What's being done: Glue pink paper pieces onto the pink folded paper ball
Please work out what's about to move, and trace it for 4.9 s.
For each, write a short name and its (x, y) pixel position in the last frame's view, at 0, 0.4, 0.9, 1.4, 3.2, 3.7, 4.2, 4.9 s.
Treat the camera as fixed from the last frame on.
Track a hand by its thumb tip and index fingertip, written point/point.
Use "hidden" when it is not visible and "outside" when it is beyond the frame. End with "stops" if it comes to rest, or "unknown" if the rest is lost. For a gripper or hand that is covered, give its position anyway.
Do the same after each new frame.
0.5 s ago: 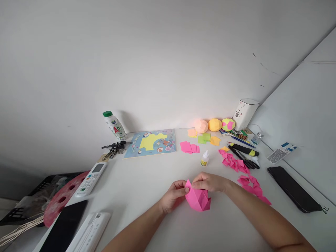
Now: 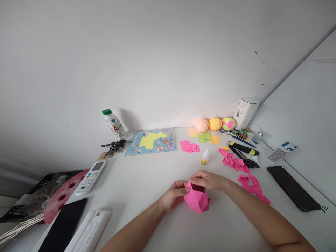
pink folded paper ball: (197, 198) (196, 199) (197, 202) (185, 182) (196, 204) (197, 206) (195, 206) (193, 210)
pile of folded pink paper pieces: (252, 187) (252, 187) (252, 187) (252, 187) hidden (218, 156) (217, 156) (213, 152)
right hand: (189, 182)/(200, 186) (189, 185)/(200, 189) (191, 190)/(199, 192) (193, 183)/(192, 184) unknown

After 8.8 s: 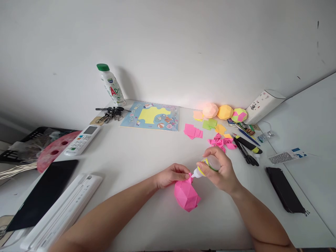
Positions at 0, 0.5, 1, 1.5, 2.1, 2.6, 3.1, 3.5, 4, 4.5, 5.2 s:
small glue bottle with yellow label: (206, 167) (205, 162) (206, 162) (206, 162) (206, 162) (205, 161) stops
right hand: (200, 163)/(204, 158) (194, 168)/(203, 158) (199, 159)/(204, 153) (200, 157)/(204, 153) (200, 157)/(204, 154) (200, 155)/(203, 152) (198, 157)/(203, 153) (197, 158)/(203, 153) (199, 155)/(203, 151) (200, 153)/(203, 150) (197, 156)/(201, 152)

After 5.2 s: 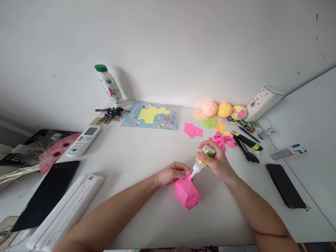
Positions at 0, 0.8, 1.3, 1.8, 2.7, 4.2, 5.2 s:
small glue bottle with yellow label: (203, 158) (204, 155) (220, 134) (216, 141) (207, 153) (206, 154) (200, 155)
small folded pink paper piece: hidden hidden hidden hidden (197, 161) (198, 167) (195, 169)
right hand: (197, 154)/(200, 150) (199, 148)/(203, 148) (226, 130)/(225, 131) unknown

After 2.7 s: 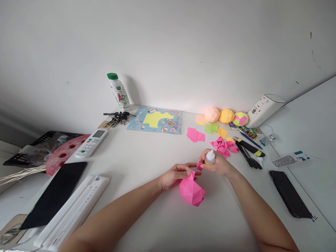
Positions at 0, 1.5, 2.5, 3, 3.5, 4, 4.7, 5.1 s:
small glue bottle with yellow label: (210, 158) (209, 159) (203, 160) (221, 163) (212, 165) stops
small folded pink paper piece: (200, 165) (201, 172) (198, 173) (199, 173) stops
right hand: (201, 166)/(204, 162) (202, 172)/(204, 164) (201, 170)/(202, 160) (218, 165)/(221, 159) (208, 165)/(211, 162) (207, 165)/(210, 164) (207, 164)/(209, 163) (207, 163)/(209, 162)

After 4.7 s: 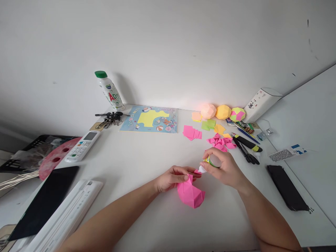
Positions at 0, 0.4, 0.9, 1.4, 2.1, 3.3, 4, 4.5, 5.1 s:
pink folded paper ball: (191, 193) (190, 193) (190, 192) (191, 193) (191, 187) (191, 184) (191, 183) (191, 183) (191, 186)
small glue bottle with yellow label: (208, 163) (208, 163) (207, 160) (215, 160) (213, 160) (210, 159) (210, 159) (210, 159) (211, 152)
small folded pink paper piece: (197, 172) (198, 172) (197, 172) (198, 172) (194, 164) (193, 159) (193, 158) (193, 159) (197, 169)
left hand: (189, 178)/(191, 182) (189, 178)/(191, 182) (189, 178)/(191, 181) (188, 177)/(192, 179) (187, 174)/(190, 173) (187, 171)/(190, 171) (187, 170)/(189, 171) (187, 170)/(189, 171) (188, 173)/(191, 176)
right hand: (203, 162)/(205, 161) (203, 161)/(205, 160) (205, 156)/(208, 155) (221, 155)/(217, 155) (217, 158)/(213, 155) (212, 161)/(208, 154) (212, 162)/(208, 154) (213, 161)/(209, 154) (210, 159)/(212, 150)

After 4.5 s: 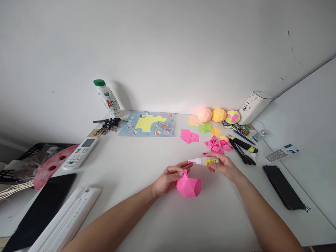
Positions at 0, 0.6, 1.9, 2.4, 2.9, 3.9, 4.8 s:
small folded pink paper piece: (190, 162) (194, 172) (194, 177) (192, 175) (193, 170) (192, 172) (190, 174)
left hand: (184, 173)/(186, 174) (185, 176)/(189, 179) (184, 177)/(187, 180) (184, 176)/(187, 178) (185, 174)/(186, 178) (186, 174)/(184, 182) (186, 174)/(186, 181)
right hand: (209, 163)/(206, 157) (207, 161)/(209, 152) (202, 170)/(202, 175) (194, 180)/(194, 177) (196, 169)/(193, 171) (194, 170)/(194, 173) (193, 172)/(193, 176)

